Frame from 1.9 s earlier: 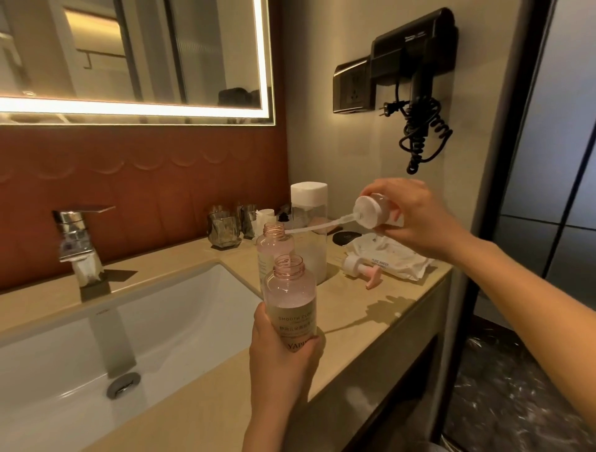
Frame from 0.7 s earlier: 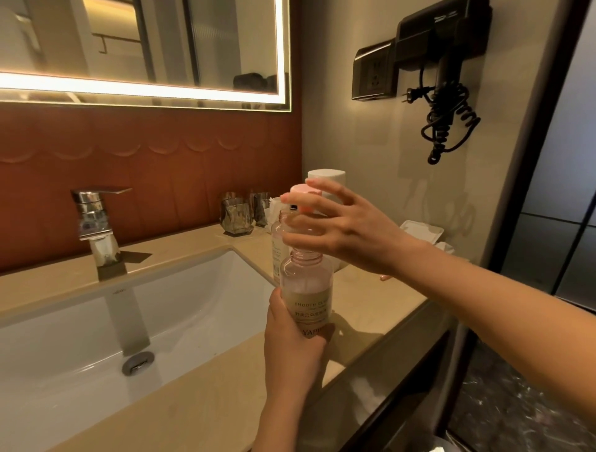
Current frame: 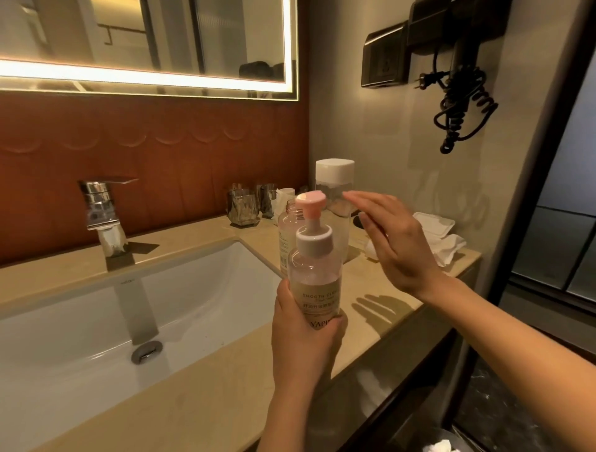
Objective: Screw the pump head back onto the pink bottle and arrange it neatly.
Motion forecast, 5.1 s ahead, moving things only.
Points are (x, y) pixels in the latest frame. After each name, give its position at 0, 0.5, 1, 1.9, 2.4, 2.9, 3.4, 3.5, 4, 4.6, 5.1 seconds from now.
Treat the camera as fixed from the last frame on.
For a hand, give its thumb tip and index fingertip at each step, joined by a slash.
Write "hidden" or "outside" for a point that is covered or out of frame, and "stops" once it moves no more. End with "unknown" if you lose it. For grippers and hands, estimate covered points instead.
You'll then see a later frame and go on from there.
right hand: (361, 210)/(348, 189) (308, 218)/(316, 204) (308, 223)/(308, 203) (332, 236)/(329, 222) (301, 243)/(316, 216) (292, 245)/(316, 213) (296, 243)/(321, 217) (295, 241)/(317, 214) (289, 240)/(315, 215) (293, 239)/(307, 214) (289, 242)/(303, 216)

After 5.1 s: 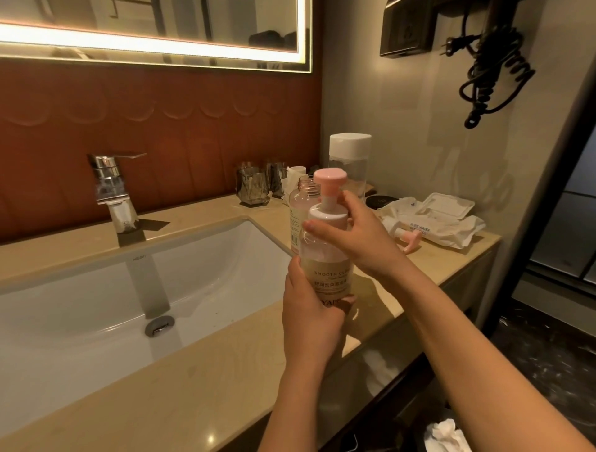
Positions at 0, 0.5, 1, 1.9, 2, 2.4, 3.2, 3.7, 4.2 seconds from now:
pink translucent bottle: (326, 263) (326, 263) (347, 262) (374, 232) (375, 229) (375, 228) (373, 229) (373, 226) (375, 236)
pink and white pump head: (329, 198) (329, 198) (350, 200) (375, 177) (375, 177) (375, 176) (372, 177) (372, 177) (373, 171)
pink translucent bottle: (300, 210) (300, 210) (300, 210) (300, 210) (300, 210) (300, 217) (298, 231) (326, 248) (327, 247)
left hand: (356, 294)/(311, 247) (355, 294)/(311, 250) (368, 305)/(320, 237) (351, 279)/(304, 246) (342, 262)/(294, 235) (330, 232)/(274, 215) (332, 242)/(289, 218) (369, 266)/(317, 230) (371, 267)/(318, 228)
right hand: (302, 218)/(317, 192) (313, 217)/(314, 194) (317, 276)/(363, 216) (343, 240)/(385, 198) (343, 241)/(383, 201) (344, 245)/(377, 208) (343, 242)/(374, 212) (345, 243)/(374, 211) (395, 216)/(406, 198)

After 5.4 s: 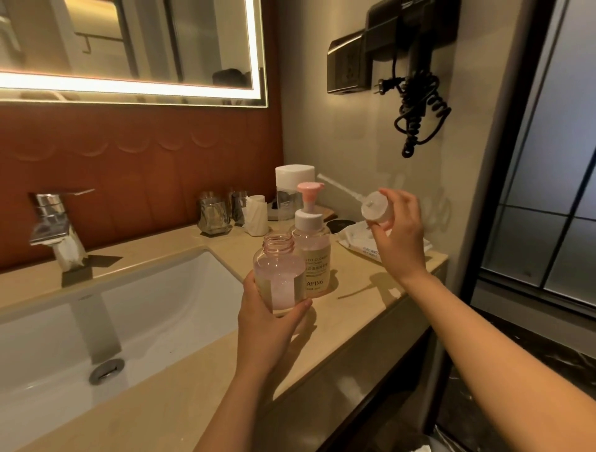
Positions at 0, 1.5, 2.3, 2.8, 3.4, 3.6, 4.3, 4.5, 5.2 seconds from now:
pink and white pump head: (376, 208) (268, 205) (271, 227) (263, 230) (261, 231) (260, 231) (262, 225) (260, 229) (255, 233)
right hand: (370, 220)/(382, 190) (288, 240)/(262, 233) (314, 236)/(298, 221) (281, 229)/(272, 210) (281, 230)/(277, 208) (269, 228)/(277, 210) (273, 233)/(274, 210) (269, 236)/(270, 213) (274, 234)/(267, 208)

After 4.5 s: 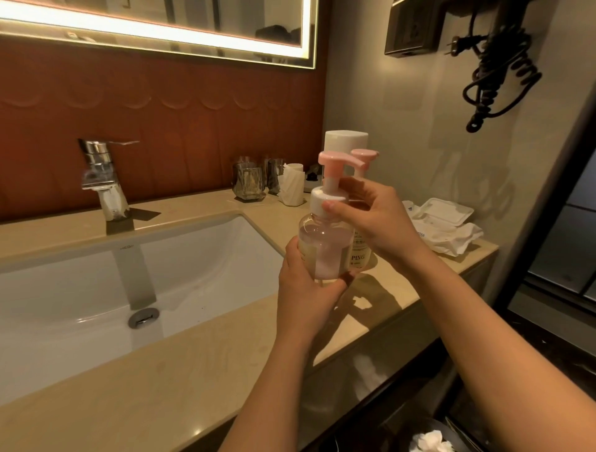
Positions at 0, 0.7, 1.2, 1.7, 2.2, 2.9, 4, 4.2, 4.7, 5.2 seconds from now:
right hand: (321, 200)/(322, 178) (326, 200)/(320, 172) (324, 201)/(327, 168) (325, 209)/(321, 184) (318, 196)/(322, 179) (319, 202)/(310, 188) (317, 199)/(317, 179) (323, 203)/(315, 182) (310, 186)/(315, 182) (300, 199)/(314, 183)

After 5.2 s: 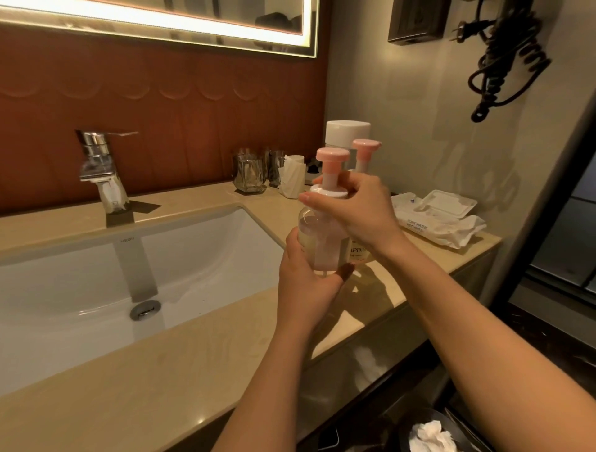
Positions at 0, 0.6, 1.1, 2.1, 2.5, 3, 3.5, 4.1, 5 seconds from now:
pink translucent bottle: (359, 250) (359, 250) (359, 250) (359, 250) (359, 250) (367, 228) (372, 214) (351, 197) (349, 194)
pink translucent bottle: (325, 240) (324, 241) (325, 240) (329, 243) (328, 244) (327, 242) (320, 227) (312, 218) (311, 204)
pink and white pump head: (331, 176) (331, 177) (329, 179) (333, 177) (334, 177) (338, 177) (325, 170) (316, 165) (312, 150)
left hand: (359, 263)/(311, 219) (359, 264)/(306, 219) (359, 264)/(311, 220) (358, 267)/(320, 224) (361, 266)/(321, 221) (365, 270)/(330, 228) (355, 244)/(318, 209) (337, 225)/(309, 192) (326, 178)/(314, 161)
right hand: (300, 191)/(315, 174) (299, 194)/(323, 175) (316, 194)/(319, 176) (298, 201)/(301, 189) (292, 193)/(307, 193) (328, 192)/(327, 181) (351, 195)/(378, 166) (336, 188)/(362, 160) (329, 181)/(356, 158)

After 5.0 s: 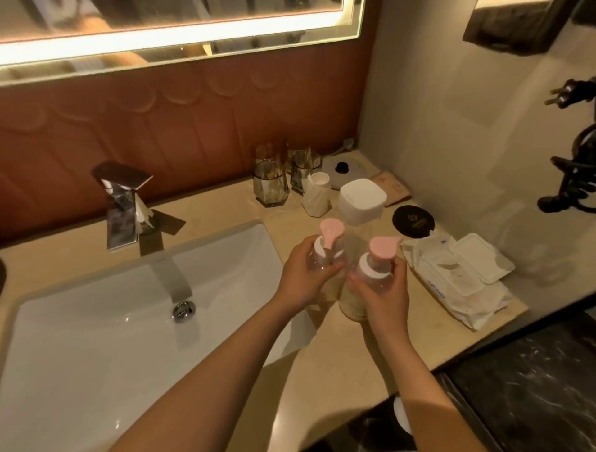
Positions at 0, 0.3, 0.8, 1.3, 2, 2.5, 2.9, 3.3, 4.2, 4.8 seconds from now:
pink translucent bottle: (361, 294) (332, 291) (244, 221) (229, 193) stops
pink and white pump head: (378, 257) (340, 255) (243, 181) (225, 155) stops
pink translucent bottle: (326, 272) (299, 272) (216, 219) (203, 198) stops
pink and white pump head: (330, 239) (292, 239) (199, 184) (184, 159) stops
tall clear bottle with white cap: (357, 219) (357, 219) (357, 219) (357, 219) (357, 219) (357, 219) (330, 204) (292, 179) (276, 184) hidden
left hand: (342, 263)/(332, 237) (308, 258)/(297, 237) (217, 198)/(205, 188) (200, 174)/(187, 164) (280, 242)/(266, 205) (361, 247)/(343, 203) (335, 224)/(318, 187) (296, 202)/(280, 169) (237, 267)/(222, 248) outside
right hand: (344, 272)/(378, 249) (312, 275)/(337, 253) (222, 203)/(241, 176) (208, 173)/(224, 156) (248, 210)/(254, 186) (349, 252)/(387, 220) (317, 244)/(346, 210) (285, 217)/(308, 185) (226, 266)/(248, 224) outside

